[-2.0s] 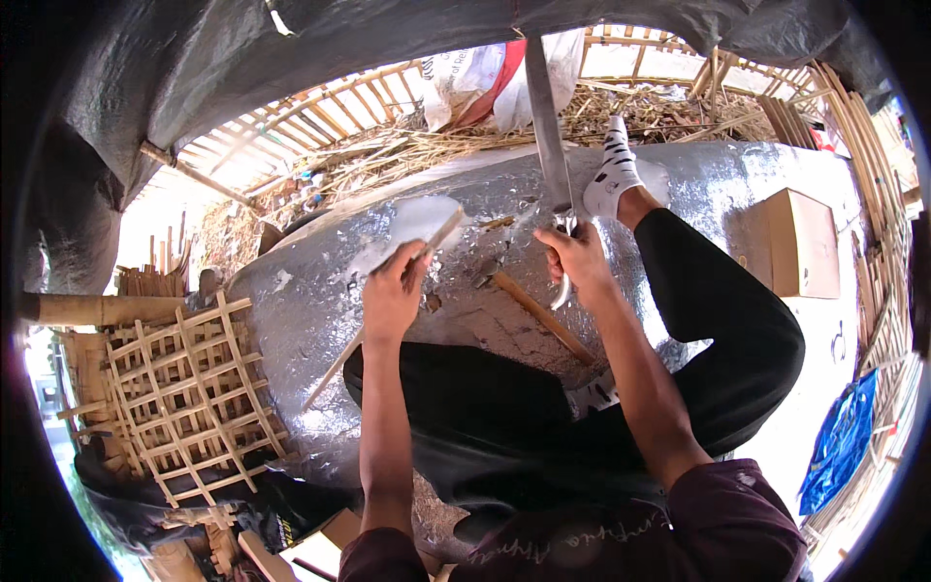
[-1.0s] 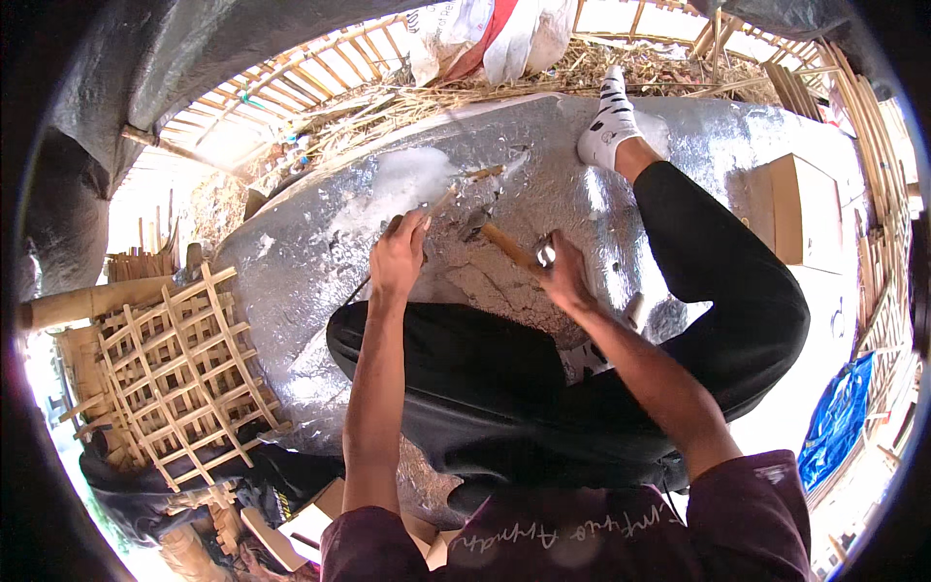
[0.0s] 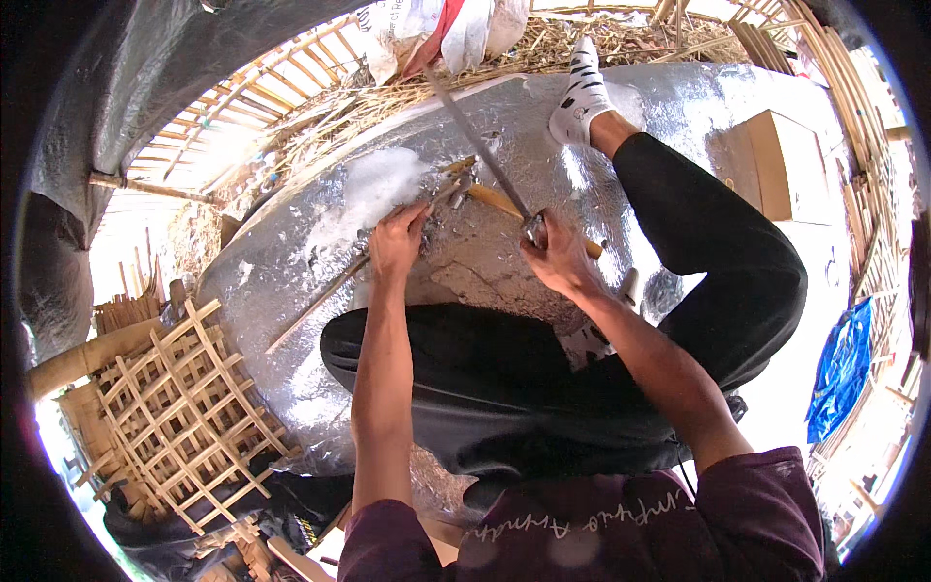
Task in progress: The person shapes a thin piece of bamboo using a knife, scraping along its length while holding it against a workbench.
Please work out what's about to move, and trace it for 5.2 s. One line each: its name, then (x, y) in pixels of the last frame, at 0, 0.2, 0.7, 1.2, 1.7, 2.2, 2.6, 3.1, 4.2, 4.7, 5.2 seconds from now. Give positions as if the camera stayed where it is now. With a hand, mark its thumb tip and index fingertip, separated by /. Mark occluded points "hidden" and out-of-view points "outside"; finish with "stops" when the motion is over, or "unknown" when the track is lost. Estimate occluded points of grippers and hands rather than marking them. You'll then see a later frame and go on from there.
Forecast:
long steel knife: (489, 157) (468, 181) (453, 174) (470, 179) (469, 169) (461, 146) (453, 150) (460, 152) (458, 161) (459, 155) (455, 153)
right hand: (527, 243)/(539, 226) (521, 257)/(533, 231) (518, 259)/(526, 230) (517, 245)/(528, 215) (514, 244)/(521, 216) (512, 238)/(521, 212) (508, 240)/(517, 207) (500, 235)/(508, 202) (509, 232)/(517, 207) (504, 223)/(512, 200) (505, 231)/(512, 206)

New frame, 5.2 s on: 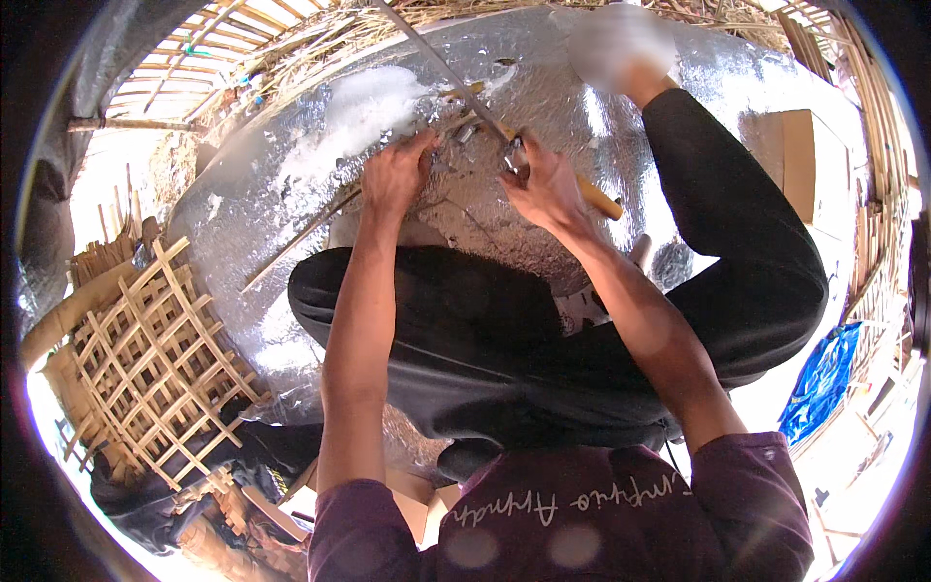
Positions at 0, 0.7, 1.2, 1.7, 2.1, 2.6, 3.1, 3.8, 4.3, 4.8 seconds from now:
long steel knife: (454, 79) (459, 87) (467, 87) (471, 83) (460, 86) (467, 76) (468, 79) (454, 94) (465, 92) (480, 85)
right hand: (504, 172)/(515, 144) (512, 170)/(523, 144) (511, 176)/(523, 149) (504, 161)/(514, 129) (500, 166)/(510, 139) (496, 162)/(508, 122) (500, 166)/(511, 131) (514, 183)/(524, 155) (514, 159)/(522, 132) (510, 160)/(521, 133)

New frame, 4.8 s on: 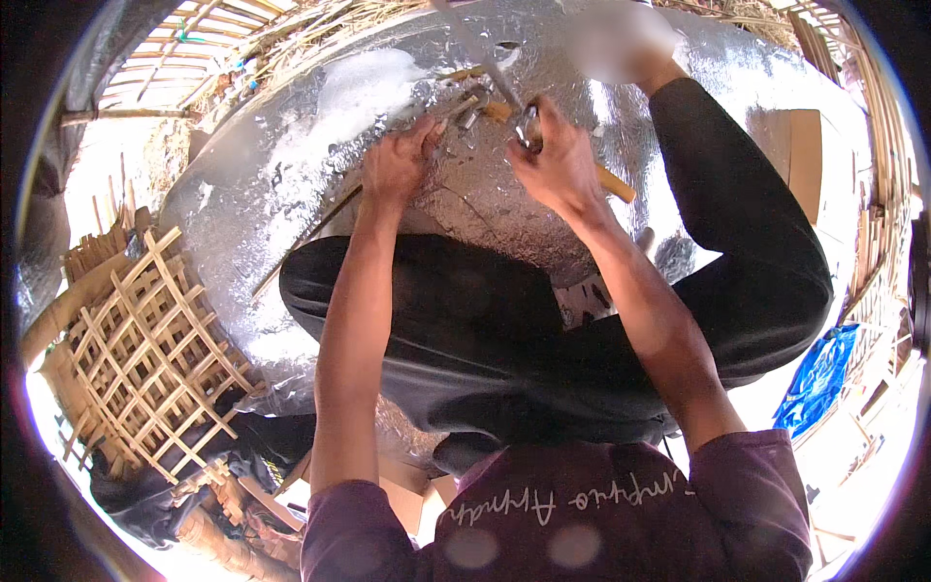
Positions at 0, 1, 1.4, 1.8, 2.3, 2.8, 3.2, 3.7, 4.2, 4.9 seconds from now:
long steel knife: (487, 67) (464, 76) (462, 72) (462, 69) (489, 66) (505, 57) (513, 48) (472, 65) (483, 66) (479, 65)
right hand: (516, 145)/(529, 118) (518, 155)/(529, 127) (515, 146)/(525, 121) (516, 147)/(525, 121) (519, 138)/(529, 108) (516, 135)/(532, 114) (531, 133)/(546, 120) (519, 161)/(531, 138) (512, 155)/(528, 129) (513, 140)/(526, 111)

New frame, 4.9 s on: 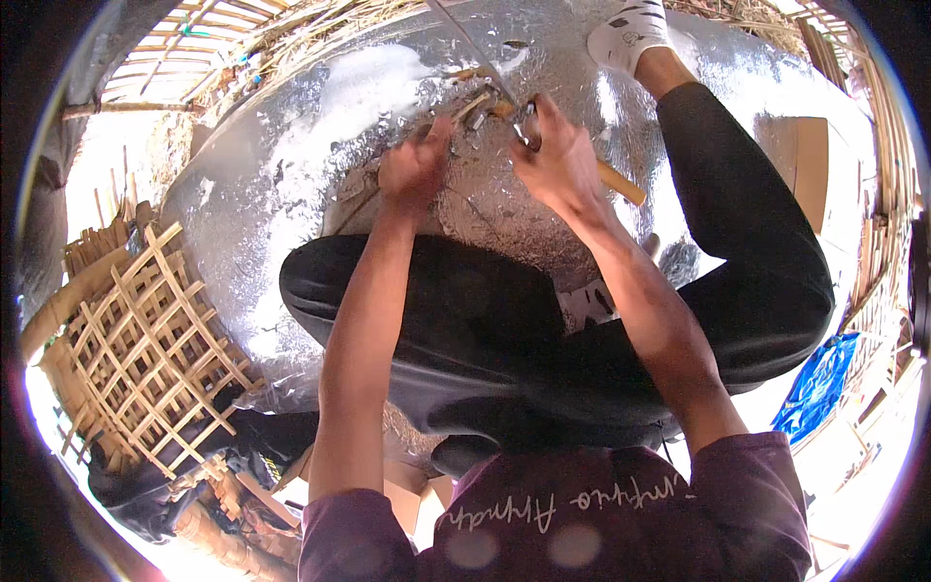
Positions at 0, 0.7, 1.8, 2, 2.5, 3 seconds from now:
long steel knife: (484, 65) (477, 71) (496, 63) (493, 72) (498, 57) (553, 58)
thin bamboo strip: (372, 196) (378, 192) (373, 195) (373, 195) (372, 191) (324, 154)
left hand: (443, 143)/(448, 119) (445, 134)/(449, 112) (445, 132)/(443, 113) (447, 135)/(445, 115) (444, 131)/(440, 112) (364, 65)/(359, 86)
right hand: (518, 142)/(531, 113) (532, 145)/(541, 119) (523, 146)/(534, 120) (526, 147)/(534, 113) (528, 141)/(542, 112) (575, 134)/(596, 120)

